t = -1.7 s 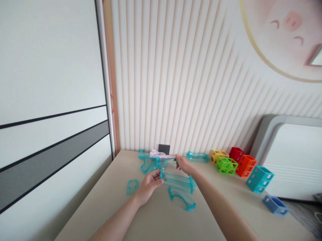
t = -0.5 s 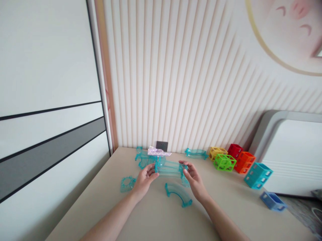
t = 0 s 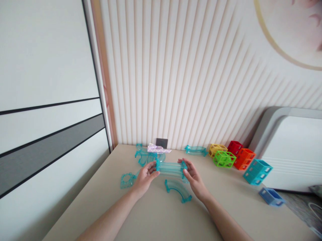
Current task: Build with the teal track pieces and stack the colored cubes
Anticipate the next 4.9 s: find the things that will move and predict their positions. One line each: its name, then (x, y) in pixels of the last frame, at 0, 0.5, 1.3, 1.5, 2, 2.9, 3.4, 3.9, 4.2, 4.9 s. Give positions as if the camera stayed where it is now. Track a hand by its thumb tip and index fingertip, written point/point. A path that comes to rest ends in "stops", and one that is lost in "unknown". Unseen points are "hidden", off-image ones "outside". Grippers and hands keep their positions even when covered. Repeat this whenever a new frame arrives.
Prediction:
straight teal track piece: (171, 170) (171, 170) (169, 166) (169, 166) (170, 166) (170, 166) (171, 168) (170, 166) (170, 167) (185, 162)
straight teal track piece: (171, 165) (171, 165) (169, 161) (169, 161) (170, 160) (170, 161) (171, 162) (170, 161) (170, 161) (185, 157)
left hand: (159, 171)/(158, 163) (159, 171)/(157, 163) (156, 167)/(156, 162) (156, 168)/(156, 162) (156, 169)/(155, 161) (156, 169)/(155, 160) (156, 170)/(156, 161) (155, 168)/(156, 161) (156, 169)/(156, 161) (175, 166)/(174, 157)
right hand: (185, 170)/(183, 160) (184, 169)/(182, 161) (183, 172)/(177, 163) (182, 172)/(177, 166) (184, 171)/(177, 165) (184, 171)/(177, 164) (185, 168)/(178, 165) (183, 172)/(177, 166) (184, 172)/(177, 166) (199, 168)/(192, 162)

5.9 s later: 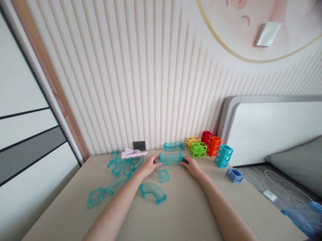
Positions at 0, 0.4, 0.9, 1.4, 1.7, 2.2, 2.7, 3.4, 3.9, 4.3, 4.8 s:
straight teal track piece: (171, 159) (170, 161) (171, 161) (170, 160) (172, 159) (176, 156) stops
straight teal track piece: (171, 155) (170, 157) (171, 157) (170, 156) (172, 155) (176, 152) stops
left hand: (162, 164)/(160, 157) (160, 165)/(159, 157) (160, 165)/(160, 159) (160, 164)/(160, 159) (162, 162)/(162, 158) (167, 160)/(166, 155) (161, 157)/(162, 154) (110, 169)/(112, 163) (109, 169)/(110, 169) (109, 168)/(110, 167) (107, 167)/(108, 164)
right hand: (179, 163)/(181, 164) (182, 163)/(180, 163) (181, 162)/(181, 167) (182, 162)/(180, 165) (184, 161)/(182, 164) (188, 159)/(187, 162) stops

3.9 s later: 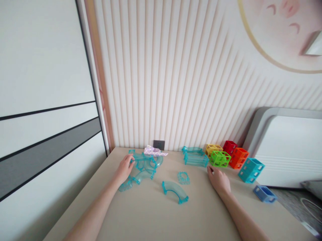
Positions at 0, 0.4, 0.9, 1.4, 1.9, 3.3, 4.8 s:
straight teal track piece: (144, 158) (144, 160) (144, 159) (139, 156) (146, 156) (199, 152) (197, 159)
left hand: (133, 161)/(134, 162) (133, 160)/(134, 160) (133, 159)/(133, 157) (129, 155)/(129, 154) (137, 157)/(136, 157) (191, 153)/(190, 151) (187, 159)/(186, 159)
right hand: (208, 168)/(207, 171) (208, 168)/(207, 172) (208, 168)/(207, 172) (208, 168)/(207, 172) (208, 166)/(207, 167) (210, 158)/(208, 152) (209, 159)/(207, 157)

